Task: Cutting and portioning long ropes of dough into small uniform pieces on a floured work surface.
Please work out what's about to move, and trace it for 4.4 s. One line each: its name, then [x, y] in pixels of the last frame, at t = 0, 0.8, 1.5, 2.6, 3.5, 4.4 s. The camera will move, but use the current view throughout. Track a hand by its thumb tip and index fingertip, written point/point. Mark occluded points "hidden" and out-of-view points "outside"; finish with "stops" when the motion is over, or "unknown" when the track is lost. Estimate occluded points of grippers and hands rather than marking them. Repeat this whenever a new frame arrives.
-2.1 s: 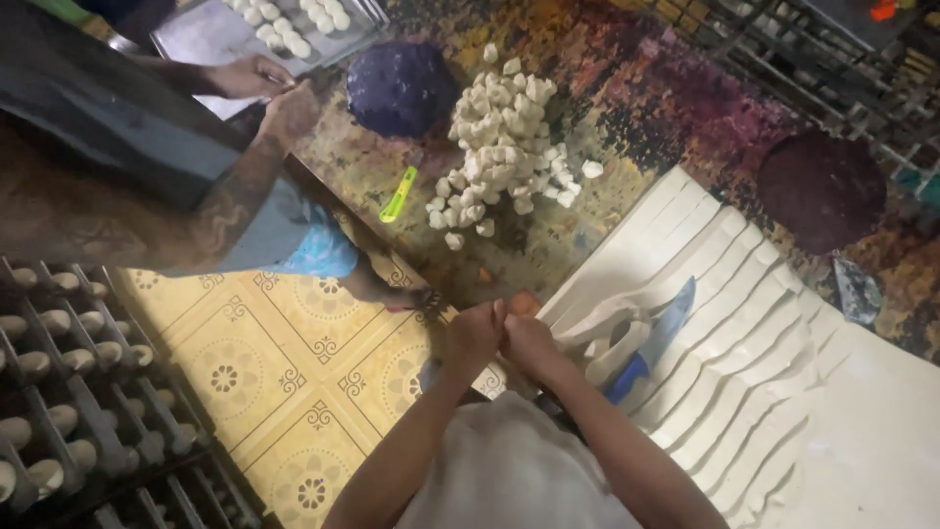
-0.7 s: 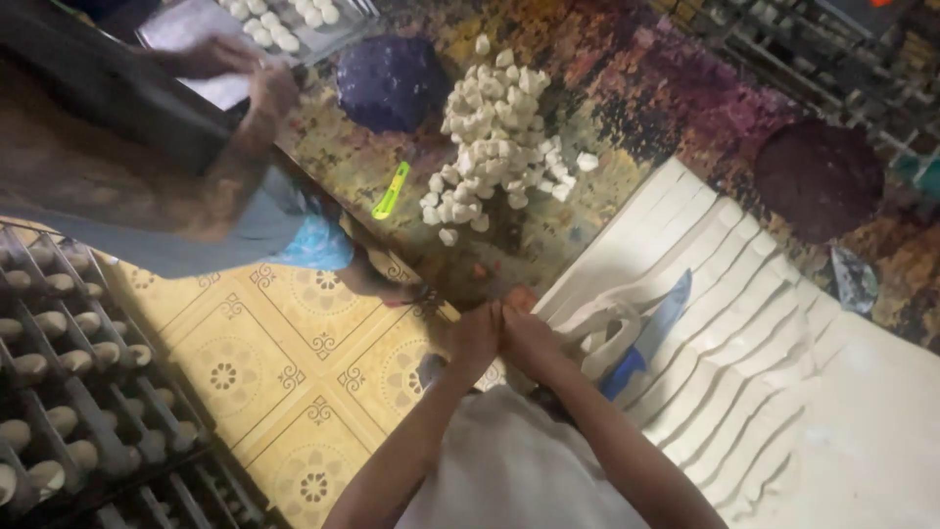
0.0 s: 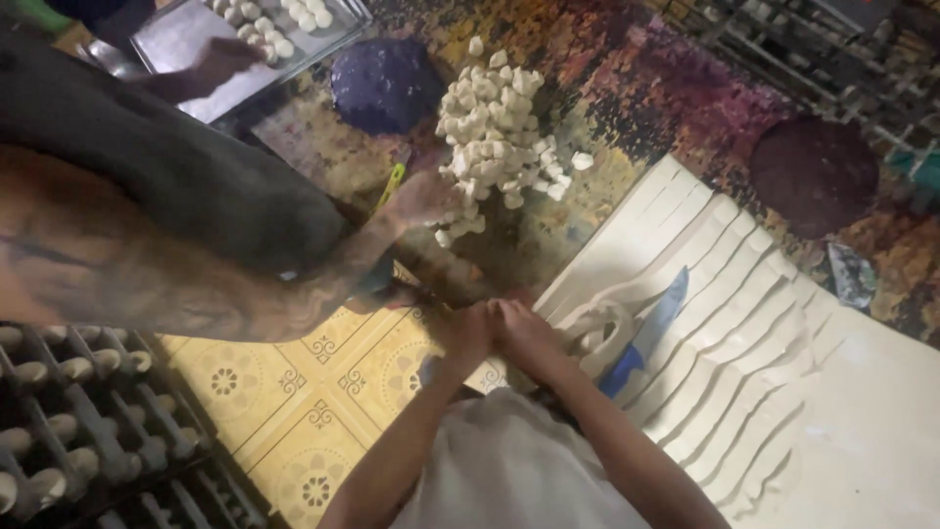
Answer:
long dough strip: [595, 320] [592, 322] [584, 323] [580, 330] stops
left hand: [501, 302]/[496, 310] [498, 297]/[491, 324] [502, 305]/[492, 323] [490, 257]/[473, 245] [496, 267]/[474, 236] [509, 268]/[504, 259]
right hand: [491, 329]/[497, 308] [481, 328]/[496, 334] [507, 332]/[498, 311] [502, 319]/[499, 316] [502, 309]/[503, 300] [516, 282]/[509, 279]

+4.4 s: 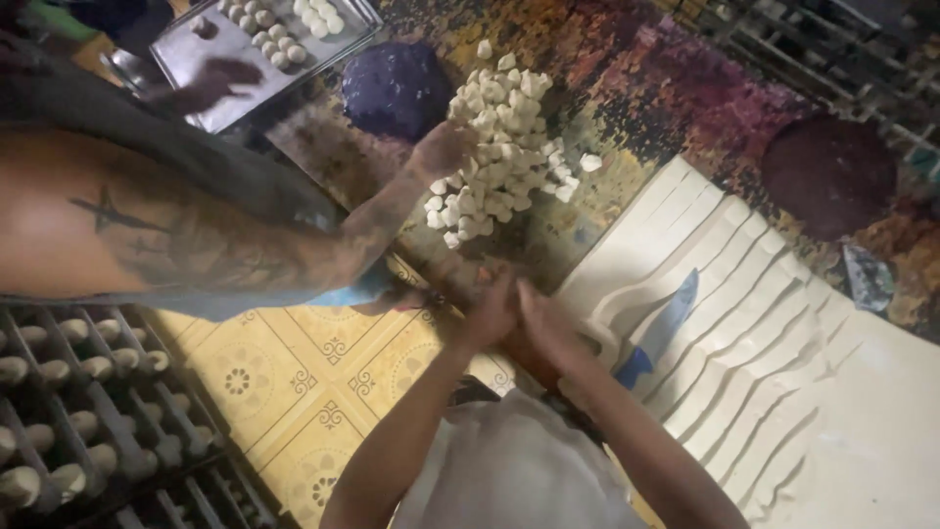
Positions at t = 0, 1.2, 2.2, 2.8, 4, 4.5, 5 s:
long dough strip: [587, 338] [587, 343] [513, 335] [581, 351] [574, 377] [526, 357] [524, 364]
left hand: [516, 270]/[511, 261] [524, 289]/[516, 312] [518, 270]/[506, 278] [523, 296]/[512, 313] [526, 279]/[508, 248] [523, 307]/[512, 328] [524, 315]/[521, 303]
right hand: [523, 284]/[515, 281] [528, 336]/[534, 331] [522, 334]/[523, 333] [535, 335]/[529, 333] [529, 292]/[527, 298] [510, 349]/[521, 354] [513, 310]/[518, 301]

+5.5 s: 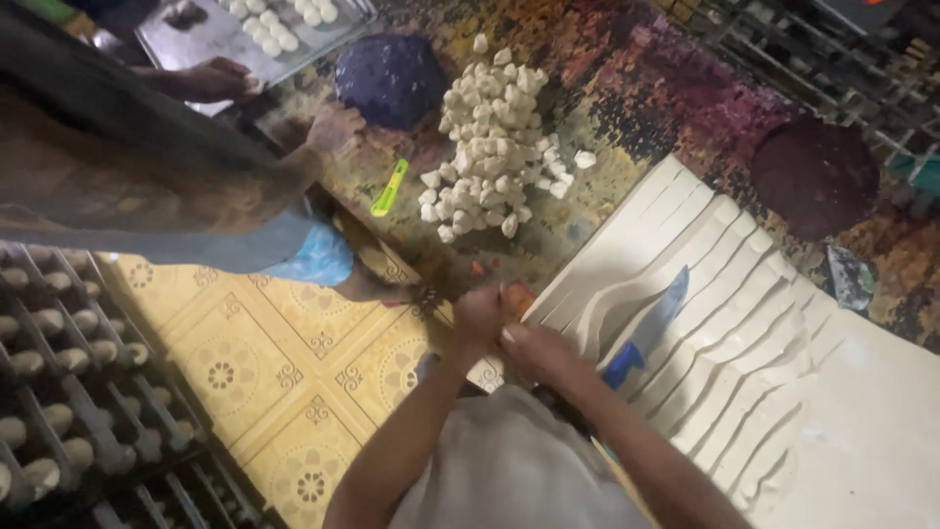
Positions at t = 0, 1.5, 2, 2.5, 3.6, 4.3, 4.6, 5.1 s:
long dough strip: [510, 336] [521, 368] [536, 291] hidden [521, 334] [556, 364] [563, 330] hidden
left hand: [502, 285]/[497, 307] [518, 309]/[510, 329] [509, 279]/[495, 247] [520, 298]/[509, 318] [522, 304]/[510, 321] [508, 337]/[506, 330] [510, 315]/[500, 299] [484, 220]/[473, 158]
right hand: [507, 344]/[517, 346] [506, 351]/[513, 334] [513, 297]/[525, 285] [502, 333]/[516, 333] [519, 344]/[519, 345] [548, 363]/[537, 348] [555, 321]/[557, 289] [516, 226]/[542, 203]

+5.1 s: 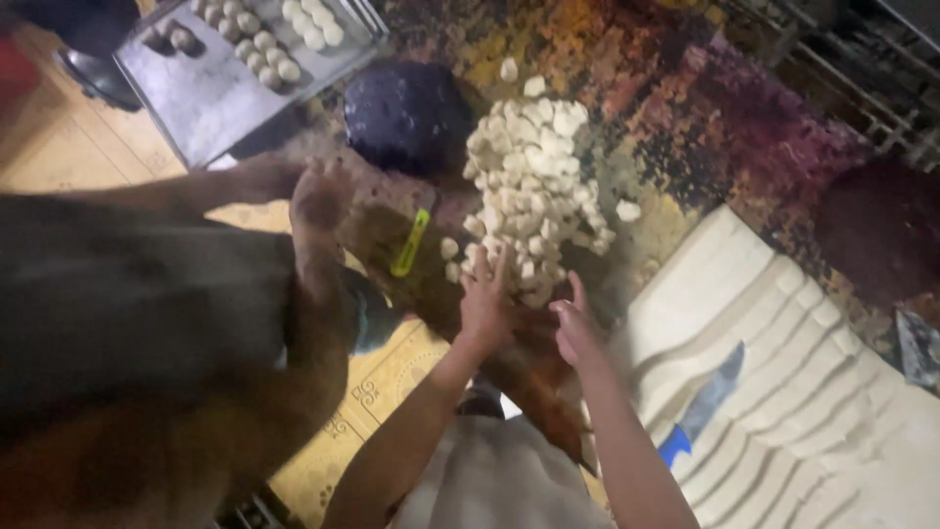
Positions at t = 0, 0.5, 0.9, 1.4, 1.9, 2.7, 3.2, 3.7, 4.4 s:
blue-handled knife: [699, 408] [699, 408] [699, 408] [699, 408] [687, 410] [771, 452] [834, 457] stops
long dough strip: [705, 350] [705, 350] [705, 350] [708, 345] [702, 337] [693, 314] [703, 360] [559, 349] [598, 391]
pile of small dough pieces: [529, 191] [528, 170] [514, 179] stops
left hand: [520, 314]/[507, 246] [489, 257]/[468, 207] [492, 275]/[483, 234] [589, 370]/[582, 362] [666, 425]/[647, 420] [795, 280]/[797, 274] [786, 336]/[772, 314] [508, 385]/[502, 371] [477, 372]/[478, 369]
right hand: [550, 304]/[577, 274] [505, 238]/[500, 192] [552, 287]/[564, 282] [669, 395]/[664, 387] [682, 461]/[734, 419] [821, 502]/[830, 480] [808, 355]/[819, 318] [630, 440]/[655, 421] [694, 512]/[715, 486]

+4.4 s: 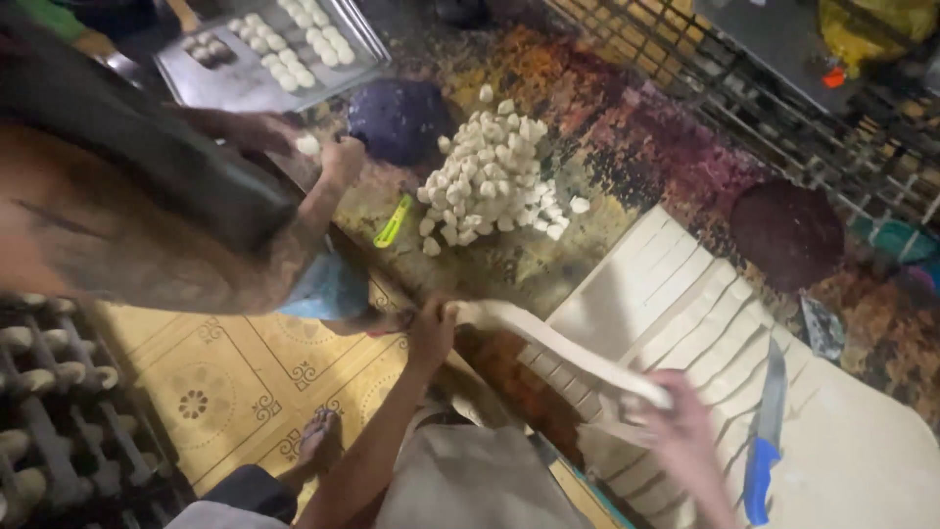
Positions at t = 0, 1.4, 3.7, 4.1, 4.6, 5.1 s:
long dough strip: [558, 344] [657, 381] [684, 379] [674, 378] [670, 374] [666, 376]
left hand: [452, 306]/[452, 307] [513, 362]/[507, 365] [540, 333]/[520, 311] [528, 340]/[519, 362] [528, 359]/[526, 345] [528, 338]/[510, 341]
right hand: [635, 411]/[651, 381] [523, 394]/[518, 353] [548, 336]/[541, 332] [529, 377]/[535, 378] [539, 374]/[529, 339] [522, 393]/[527, 392]

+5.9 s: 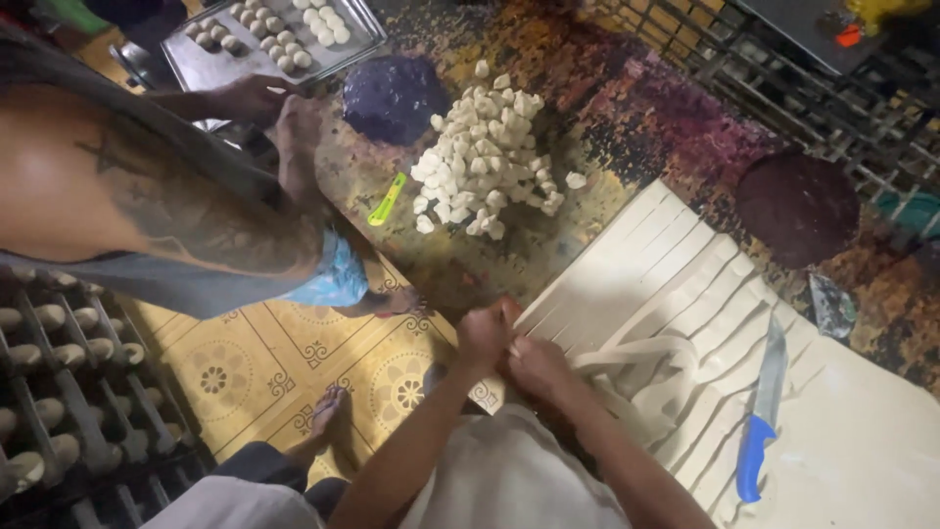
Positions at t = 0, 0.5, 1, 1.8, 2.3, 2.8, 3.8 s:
left hand: [508, 306]/[501, 325] [523, 318]/[512, 329] [510, 291]/[494, 297] [505, 306]/[497, 318] [514, 313]/[512, 327] [513, 283]/[498, 268] [534, 325]/[524, 311]
right hand: [497, 354]/[508, 357] [525, 351]/[522, 322] [488, 352]/[490, 357] [493, 363]/[505, 367] [513, 346]/[516, 317] [515, 331]/[513, 321] [531, 318]/[524, 309]

